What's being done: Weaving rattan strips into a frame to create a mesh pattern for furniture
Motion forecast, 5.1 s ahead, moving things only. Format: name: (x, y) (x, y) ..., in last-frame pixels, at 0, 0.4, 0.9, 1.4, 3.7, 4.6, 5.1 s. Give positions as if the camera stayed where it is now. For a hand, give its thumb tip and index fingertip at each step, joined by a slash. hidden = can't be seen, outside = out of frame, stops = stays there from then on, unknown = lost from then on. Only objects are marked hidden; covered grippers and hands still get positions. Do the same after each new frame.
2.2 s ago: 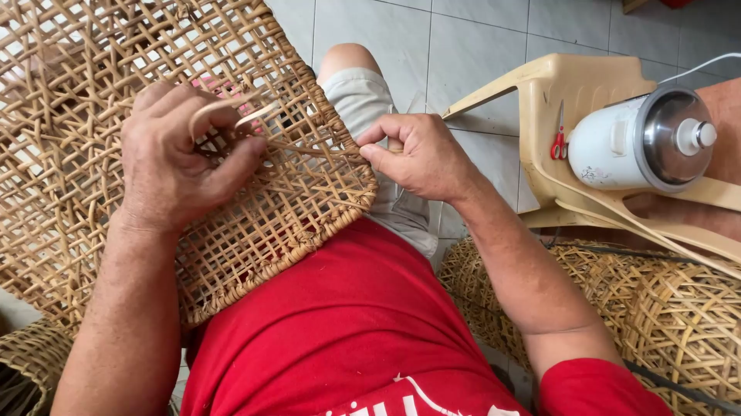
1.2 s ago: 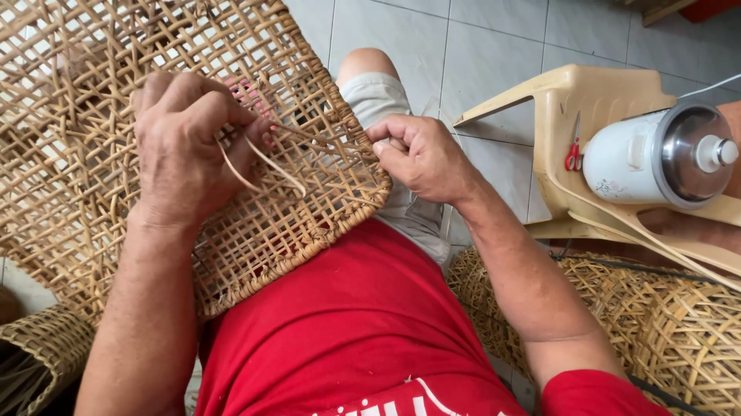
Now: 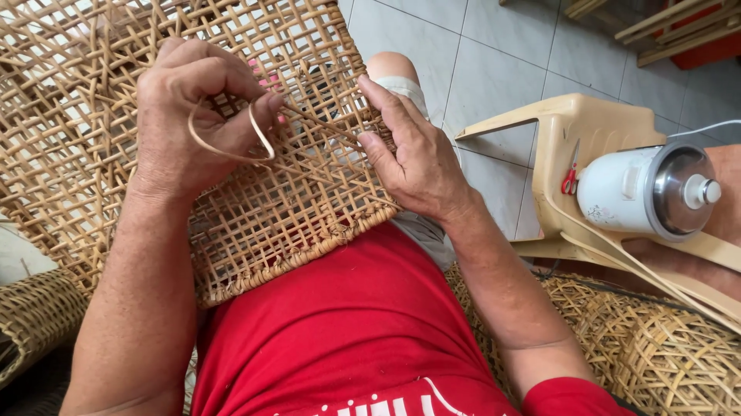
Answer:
square woven rattan frame: (168, 118) (154, 127) (149, 128) (153, 137) (112, 179) (158, 128) (158, 115)
long thin rattan strip: (252, 118) (180, 47) outside outside (177, 123) (270, 93) (194, 58)
left hand: (287, 97)/(262, 99) (177, 19)/(147, 47) unknown
right hand: (366, 136)/(364, 78) (366, 141)/(366, 85) (368, 140)/(374, 76) (365, 147)/(371, 83) (370, 149)/(368, 84) (376, 158)/(382, 91) (381, 158)/(388, 92)

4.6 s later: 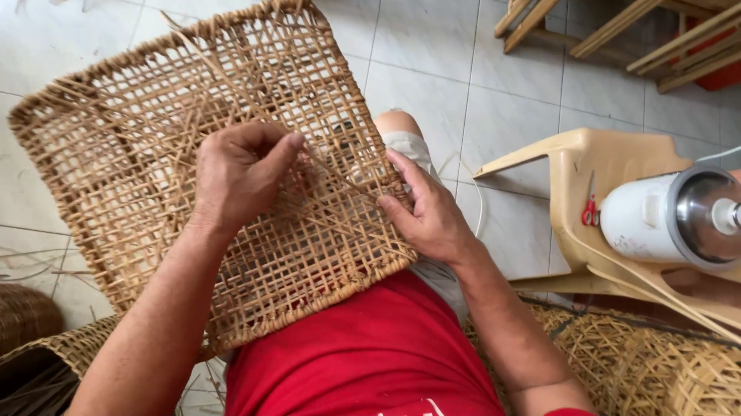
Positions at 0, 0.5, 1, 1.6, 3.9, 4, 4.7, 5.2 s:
square woven rattan frame: (220, 176) (222, 165) (232, 163) (240, 165) (228, 181) stops
long thin rattan strip: (303, 148) (253, 126) (369, 196) (373, 192) (490, 206) (498, 259) (514, 247) (514, 257)
left hand: (297, 133)/(297, 149) (243, 110)/(240, 137) (370, 206)/(375, 184) (372, 187)/(366, 184) unknown
right hand: (383, 198)/(388, 148) (387, 198)/(392, 149) (403, 211)/(398, 163) (408, 207)/(401, 171) (427, 134)/(399, 101) (425, 123)/(406, 109) (468, 154)/(454, 150) (461, 171)/(447, 169)

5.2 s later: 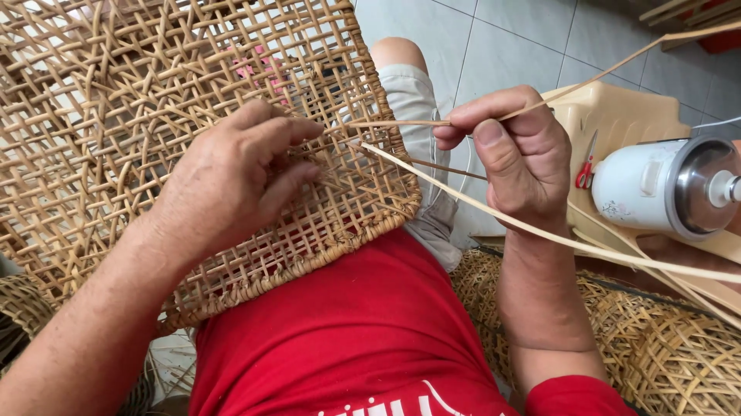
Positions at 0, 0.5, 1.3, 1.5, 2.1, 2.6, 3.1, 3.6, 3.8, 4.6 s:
long thin rattan strip: (533, 229) (528, 241) (534, 249) (539, 244) (541, 267) (537, 265) (534, 221) (532, 269) (532, 267) (529, 257)
left hand: (319, 172)/(318, 133) (313, 167)/(314, 136) (348, 134)/(352, 109) (358, 115)/(360, 107) (370, 90)/(380, 80) (378, 118)/(384, 102) (371, 127)/(378, 90) (379, 241)/(423, 189) (386, 245)/(426, 194) (386, 245)/(424, 201)
right hand: (481, 124)/(459, 119) (473, 123)/(452, 117) (464, 104)/(439, 115) (473, 99)/(444, 103) (415, 90)/(406, 74) (423, 104)/(412, 92) (442, 111)/(437, 97) (397, 136)/(390, 128) (383, 133)/(378, 134) (371, 113)/(371, 120)

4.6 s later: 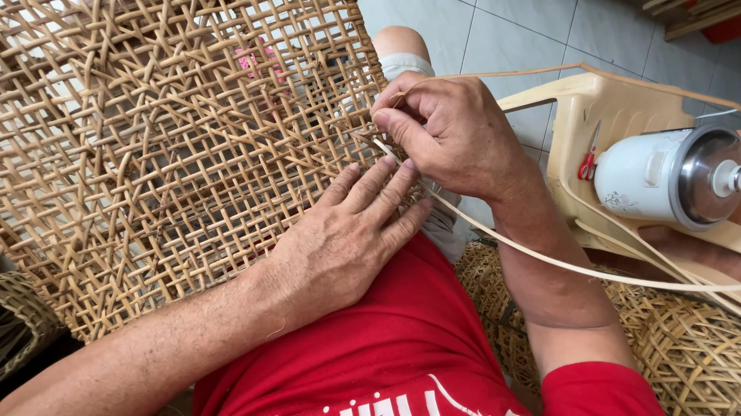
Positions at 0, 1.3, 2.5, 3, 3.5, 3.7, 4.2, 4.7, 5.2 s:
square woven rattan frame: (164, 109) (167, 107) (152, 88) (156, 82) (166, 92) (161, 96) (144, 102) (149, 114) (167, 106)
long thin rattan strip: (538, 255) (547, 239) (554, 230) (573, 253) (508, 185) (295, 91) (402, 126) (434, 125) (460, 125)
left hand: (393, 245)/(430, 201) (379, 240)/(421, 203) (343, 123)/(337, 114) (349, 114)/(338, 105) (266, 82)/(252, 86) (207, 65)/(198, 68) (192, 70)/(181, 72) (145, 56)/(134, 43) (319, 105)/(317, 88)
right hand: (378, 112)/(378, 118) (392, 119)/(384, 111) (391, 126)/(394, 121) (385, 126)/(387, 115) (369, 126)/(378, 117) (381, 134)/(366, 112) (349, 129)/(346, 118) (369, 119)/(355, 109) (388, 113)/(370, 111)

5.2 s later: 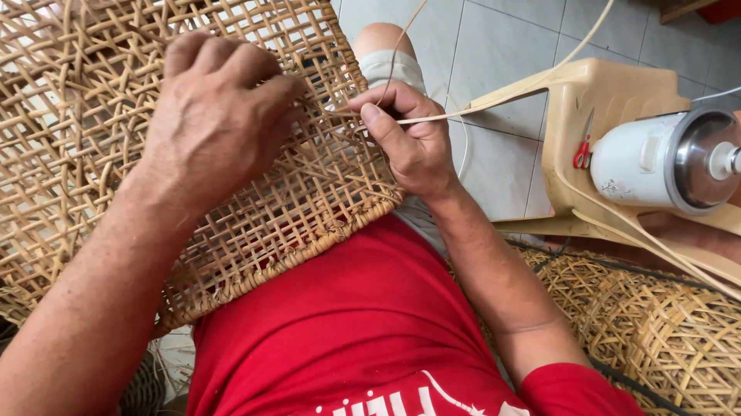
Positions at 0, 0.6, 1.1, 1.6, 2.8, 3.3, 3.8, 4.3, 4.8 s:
square woven rattan frame: (148, 113) (153, 116) (140, 124) (128, 124) (138, 120) stops
long thin rattan strip: (440, 118) (351, 102) (543, 191) (532, 65) (530, 231) (523, 259) (532, 238) (531, 234) (529, 229)
left hand: (301, 105)/(298, 88) (287, 99)/(290, 96) (325, 94)/(321, 64) (391, 108)/(365, 107) (347, 111)/(357, 105) (343, 123)/(353, 124) (360, 220)/(396, 169) (367, 229)/(399, 185) (367, 229)/(400, 187)
right hand: (368, 109)/(352, 108) (346, 121)/(340, 110) (469, 65)/(450, 79) (650, 45)/(611, 59) (407, 112)/(393, 107) (409, 132)/(393, 127) (391, 80)/(388, 100) (346, 79)/(351, 111) (324, 71)/(337, 99)

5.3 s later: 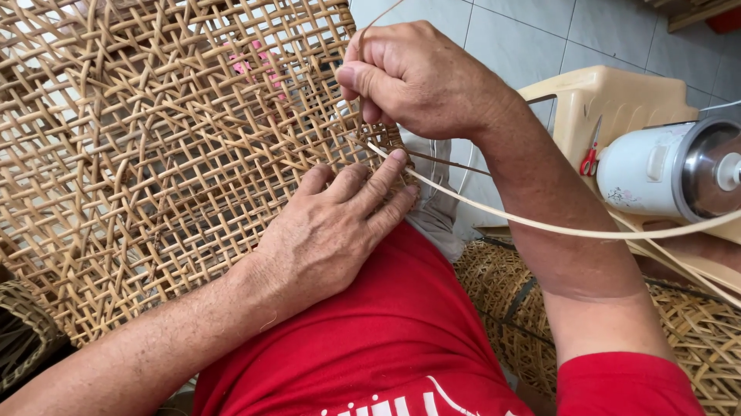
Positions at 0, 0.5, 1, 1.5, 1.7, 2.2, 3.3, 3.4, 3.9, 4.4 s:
square woven rattan frame: (160, 111) (158, 112) (152, 109) (143, 121) (143, 122) (162, 116) (158, 122) stops
long thin rattan strip: (544, 228) (543, 223) (550, 223) (562, 244) (574, 297) (563, 267) (454, 334) (452, 336) (491, 315) (514, 262)
left hand: (382, 227)/(413, 188) (381, 227)/(413, 187) (383, 227)/(415, 187) (382, 231)/(413, 191) (384, 230)/(415, 191) (360, 213)/(369, 169) (342, 163)/(344, 136) (341, 163)/(345, 136) (342, 163)/(338, 140) (348, 163)/(351, 130)
right hand: (345, 72)/(350, 98) (342, 67)/(349, 93) (358, 75)/(363, 107) (357, 94)/(364, 122) (380, 135)/(372, 139) (401, 157)/(387, 146) (392, 177)/(381, 162) (394, 177)/(382, 162) (394, 166)/(380, 153) (383, 170)/(372, 152)

